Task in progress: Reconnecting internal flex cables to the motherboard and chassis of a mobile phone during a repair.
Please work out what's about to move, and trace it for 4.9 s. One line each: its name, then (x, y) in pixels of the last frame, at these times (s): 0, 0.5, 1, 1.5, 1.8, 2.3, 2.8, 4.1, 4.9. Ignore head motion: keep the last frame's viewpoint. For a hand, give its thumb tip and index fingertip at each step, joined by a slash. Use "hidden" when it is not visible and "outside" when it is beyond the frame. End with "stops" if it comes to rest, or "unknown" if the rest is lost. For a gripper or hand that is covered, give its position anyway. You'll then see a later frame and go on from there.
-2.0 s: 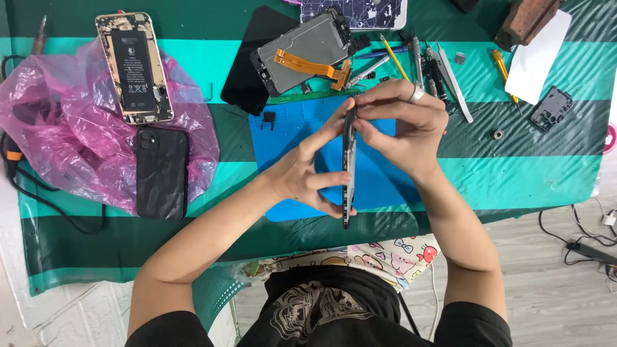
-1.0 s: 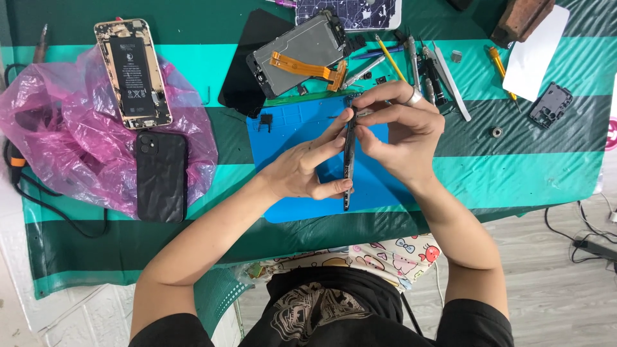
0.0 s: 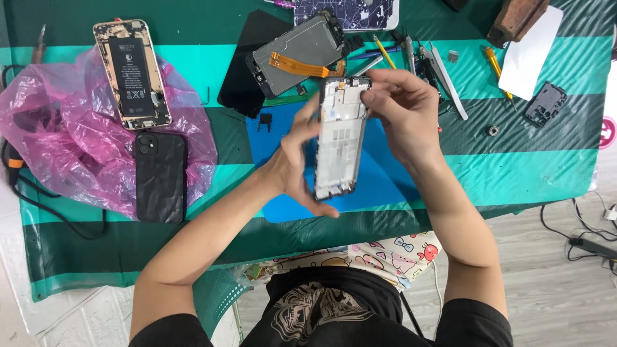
phone chassis with silver interior: (340, 138) (312, 116) (316, 120) (323, 128) (326, 130) (326, 132) (328, 133) (325, 123) (329, 126)
blue phone motherboard: hidden (368, 106) (385, 100) (329, 107) (329, 107) (324, 105) (327, 106) (323, 94) (329, 100)
left hand: (337, 220)/(320, 132) (304, 102)/(289, 75) (311, 107)/(299, 80) (311, 110)/(318, 85) (320, 116)/(318, 93) (314, 112)/(316, 98) (320, 118)/(320, 94) (320, 116)/(310, 85) (321, 121)/(312, 91)
right hand: (364, 95)/(371, 74) (363, 126)/(369, 108) (375, 117)/(380, 87) (329, 121)/(332, 108) (328, 118)/(333, 106) (326, 118)/(332, 102) (333, 119)/(334, 111) (335, 129)/(345, 122) (380, 95)/(382, 92)

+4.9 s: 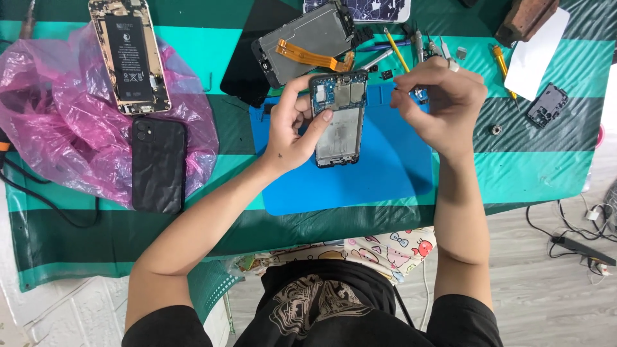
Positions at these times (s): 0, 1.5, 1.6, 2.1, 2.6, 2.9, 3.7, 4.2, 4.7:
phone chassis with silver interior: (338, 119) (339, 119) (340, 120) (341, 121) (343, 123) (343, 123) (342, 125) (337, 146) (336, 196)
blue phone motherboard: (339, 92) (340, 91) (341, 92) (343, 94) (345, 95) (344, 95) (345, 95) (435, 32) (440, 38)
left hand: (331, 114)/(322, 81) (332, 114)/(325, 81) (332, 114)/(325, 81) (334, 115)/(328, 82) (335, 116)/(331, 82) (335, 116)/(331, 82) (340, 120)/(334, 77) (337, 124)/(339, 79) (358, 175)/(378, 160)
right hand: (393, 88)/(396, 86) (390, 78)/(396, 70) (389, 77)/(393, 73) (381, 79)/(377, 75) (383, 80)/(374, 72) (378, 83)/(377, 72) (352, 115)/(363, 81) (458, 40)/(442, 39) (471, 36)/(450, 39)

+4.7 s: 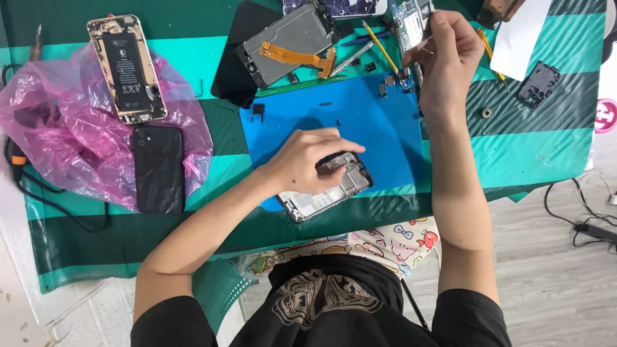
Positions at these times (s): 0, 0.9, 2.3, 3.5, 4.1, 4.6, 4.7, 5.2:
phone chassis with silver interior: (325, 188) (307, 146) stops
blue phone motherboard: (412, 25) (384, 40) (313, 82) (315, 83) (317, 82) (327, 116) stops
tiny black phone component: (338, 122) (338, 122) (336, 121) (350, 91) (369, 72) (364, 67) (362, 68) (350, 84)
left hand: (346, 166)/(363, 150) (291, 109)/(296, 102) (303, 102)/(293, 75) (307, 103)/(296, 75) (307, 105)/(296, 76) (312, 109)/(311, 112) stops
right hand: (441, 20)/(422, 26) (384, 49)/(396, 50) (337, 118)/(334, 104) (350, 96)/(345, 87) (365, 78)/(378, 53) (363, 70)/(372, 57) (362, 73)/(370, 60) (346, 93)/(350, 79)

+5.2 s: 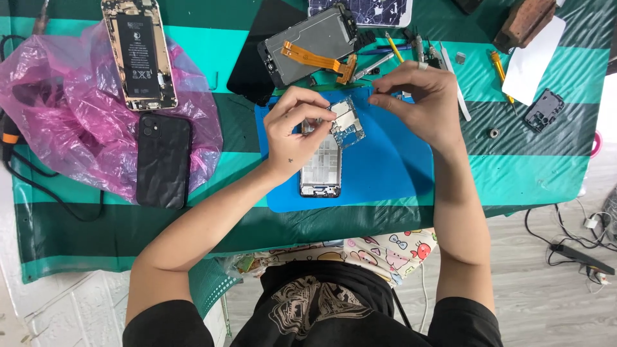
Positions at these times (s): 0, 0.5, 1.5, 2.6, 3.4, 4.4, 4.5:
blue phone motherboard: (345, 123) (345, 125) (351, 100) (341, 106) (342, 110) (340, 103) (340, 102)
tiny black phone component: (372, 93) (356, 110) hidden hidden hidden hidden hidden
left hand: (334, 113)/(333, 118) (331, 111)/(337, 116) (346, 127)/(324, 68) (321, 123)/(331, 81) (320, 120)/(341, 92) (325, 113)/(333, 88) (325, 114)/(334, 89)
right hand: (368, 100)/(375, 88) (354, 119)/(361, 102) (360, 98)/(372, 80) (361, 99)/(368, 90) (360, 98)/(364, 91) (404, 56)/(406, 56) (409, 54)/(411, 55)

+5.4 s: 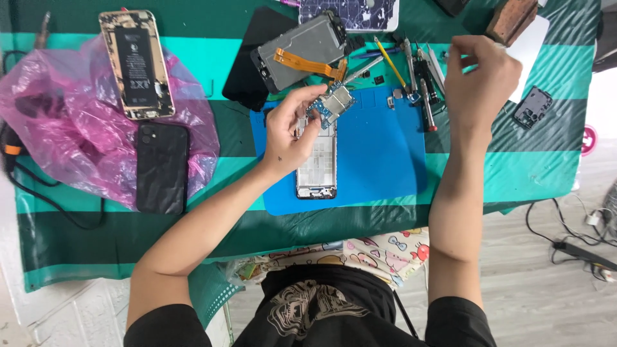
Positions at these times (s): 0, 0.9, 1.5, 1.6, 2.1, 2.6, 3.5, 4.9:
phone chassis with silver interior: (316, 153) (316, 153) (322, 156) (325, 157) (335, 171) (334, 176) stops
blue phone motherboard: (333, 103) (389, 68) (410, 58) (409, 59) (408, 57) (368, 96) (327, 113) (332, 120)
left hand: (319, 115)/(322, 89) (307, 116)/(301, 107) (315, 110)/(310, 110) (320, 112)/(312, 111) (337, 143)/(336, 141) (333, 130)/(314, 84) (332, 128)/(317, 92) (333, 121)/(331, 99)
right hand: (458, 43)/(448, 43) (415, 57)/(415, 50) (438, 48)/(437, 39) (438, 49)/(437, 39) (436, 50)/(438, 43) (387, 82)/(391, 78) (365, 78)/(371, 74) (329, 117)/(334, 108)

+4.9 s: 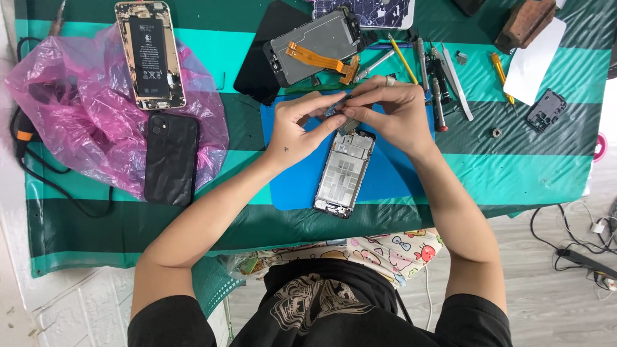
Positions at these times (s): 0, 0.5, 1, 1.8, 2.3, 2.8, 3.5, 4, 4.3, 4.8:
blue phone motherboard: (345, 116) (341, 115) (336, 120) (342, 127) (345, 118) (351, 126) (353, 129) (351, 127) (349, 124) (343, 100)
left hand: (347, 116)/(346, 93) (339, 108)/(345, 90) (338, 117)/(346, 102) (326, 113)/(337, 97) (332, 108)/(341, 93) (339, 112)/(343, 98) (344, 116)/(345, 102) (343, 114)/(346, 107) (340, 112)/(343, 105) (323, 96)/(322, 91)
right hand: (342, 112)/(347, 103) (344, 101)/(358, 81) (346, 113)/(362, 84) (346, 109)/(341, 103) (381, 88)/(383, 84) (354, 113)/(353, 103) (355, 116)/(356, 103) (349, 114)/(350, 99) (354, 111)/(352, 96) (380, 86)/(381, 74)

